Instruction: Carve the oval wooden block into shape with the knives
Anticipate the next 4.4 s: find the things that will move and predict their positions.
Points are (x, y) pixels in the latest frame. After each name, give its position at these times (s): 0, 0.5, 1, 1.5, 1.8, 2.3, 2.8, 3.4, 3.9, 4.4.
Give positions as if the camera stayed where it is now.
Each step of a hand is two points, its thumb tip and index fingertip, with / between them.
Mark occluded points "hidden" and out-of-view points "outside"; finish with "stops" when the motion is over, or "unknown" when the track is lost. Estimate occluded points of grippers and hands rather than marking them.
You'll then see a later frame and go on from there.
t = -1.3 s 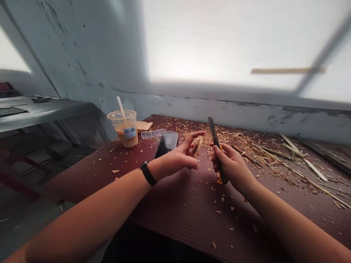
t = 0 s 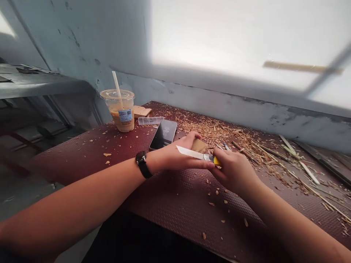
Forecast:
oval wooden block: (199, 148) (197, 146) (198, 146) (199, 146) (197, 146) (198, 148) (197, 149) (200, 152) (198, 157) (198, 151)
knife with yellow and black handle: (205, 157) (198, 154) (202, 154) (204, 152) (205, 154) (207, 156) (207, 150) (205, 162) (206, 172) (207, 163)
left hand: (214, 165)/(206, 143) (215, 160)/(202, 150) unknown
right hand: (208, 164)/(217, 164) (206, 162)/(212, 164) (206, 161)/(214, 161) (211, 158)/(215, 160) (211, 161)/(218, 163) (216, 160)/(221, 165) (210, 156)/(217, 161) (213, 165)/(219, 168) (212, 169)/(219, 174) (220, 163)/(222, 167)

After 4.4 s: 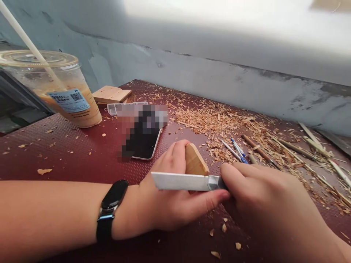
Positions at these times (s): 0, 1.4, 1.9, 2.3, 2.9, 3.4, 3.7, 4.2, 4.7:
oval wooden block: (195, 165) (197, 166) (201, 176) (197, 171) (203, 175) (205, 180) (205, 175) (204, 178) (200, 170)
knife with yellow and black handle: (210, 183) (209, 183) (214, 195) (214, 179) (218, 190) (219, 202) (218, 191) (219, 201) (217, 179)
left hand: (227, 193)/(197, 165) (227, 193)/(199, 168) (233, 208)/(204, 169) (227, 192)/(204, 182) (233, 203)/(209, 167) (238, 219)/(209, 160) (233, 202)/(211, 168) (237, 217)/(207, 165) (226, 192)/(206, 173)
right hand: (233, 186)/(237, 197) (244, 190)/(239, 201) (240, 187)/(239, 201) (233, 187)/(235, 199) (241, 192)/(245, 204) (237, 202)/(248, 210) (238, 192)/(245, 204) (239, 199)/(248, 210) (232, 188)/(243, 202)

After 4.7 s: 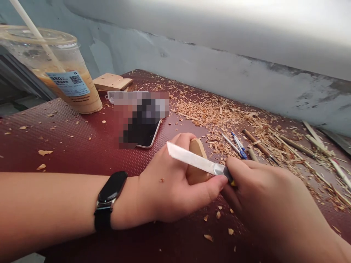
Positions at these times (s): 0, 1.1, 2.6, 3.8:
knife with yellow and black handle: (214, 169) (210, 172) (210, 176) (211, 187)
left hand: (222, 180)/(203, 161) (228, 182)/(201, 157) (228, 189)/(202, 156) (232, 205)/(205, 157)
right hand: (229, 178)/(239, 190) (239, 178)/(235, 190) (230, 176)/(234, 188) (234, 185)/(237, 196)

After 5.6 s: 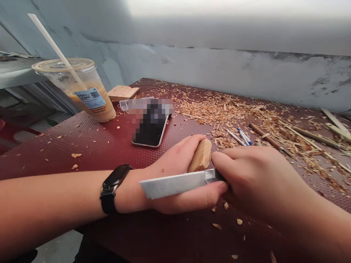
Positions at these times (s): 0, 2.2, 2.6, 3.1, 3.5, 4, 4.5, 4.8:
oval wooden block: (201, 157) hidden (197, 147) (202, 150) (199, 143) (198, 144) (197, 145) (201, 150)
knife with yellow and black handle: (206, 177) (202, 168) (208, 149) (206, 166) (205, 160) (208, 160) (203, 162) (206, 167)
right hand: (230, 172)/(229, 179) (228, 164)/(228, 177) (233, 162)/(229, 172) (231, 162)/(227, 174) (224, 161)/(226, 173) (231, 163)/(232, 176) (217, 167)/(222, 175) (228, 163)/(229, 174)

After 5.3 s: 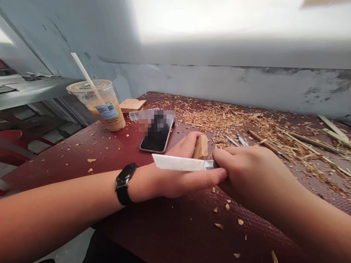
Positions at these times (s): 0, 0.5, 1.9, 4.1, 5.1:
oval wooden block: (201, 148) (195, 142) (196, 151) (202, 148) (203, 150)
left hand: (229, 173)/(207, 153) (225, 167)/(202, 143) (225, 187)/(199, 151) (228, 176)/(210, 155) (233, 174)/(214, 162)
right hand: (223, 165)/(225, 173) (227, 164)/(231, 176) (230, 168)/(230, 178) (230, 163)/(229, 173) (229, 164)/(229, 175)

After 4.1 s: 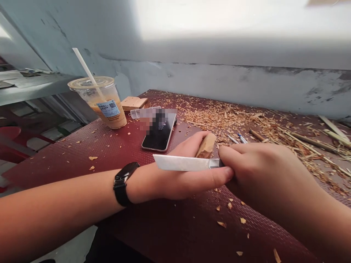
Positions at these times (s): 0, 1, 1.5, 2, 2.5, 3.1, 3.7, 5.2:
knife with yellow and black handle: (211, 163) (210, 164) (211, 161) (210, 154) (213, 169) (213, 162) (214, 162) (213, 165)
left hand: (232, 175)/(214, 154) (238, 174)/(218, 161) (236, 163)/(219, 149) (237, 168)/(213, 159) (238, 181)/(221, 165) (234, 173)/(218, 148) (232, 168)/(212, 161) (234, 178)/(216, 143)
right hand: (233, 163)/(232, 173) (232, 163)/(231, 174) (234, 161)/(235, 175) (222, 161)/(228, 166) (238, 165)/(238, 175) (232, 164)/(236, 171) (238, 162)/(241, 171) (228, 166)/(232, 175)

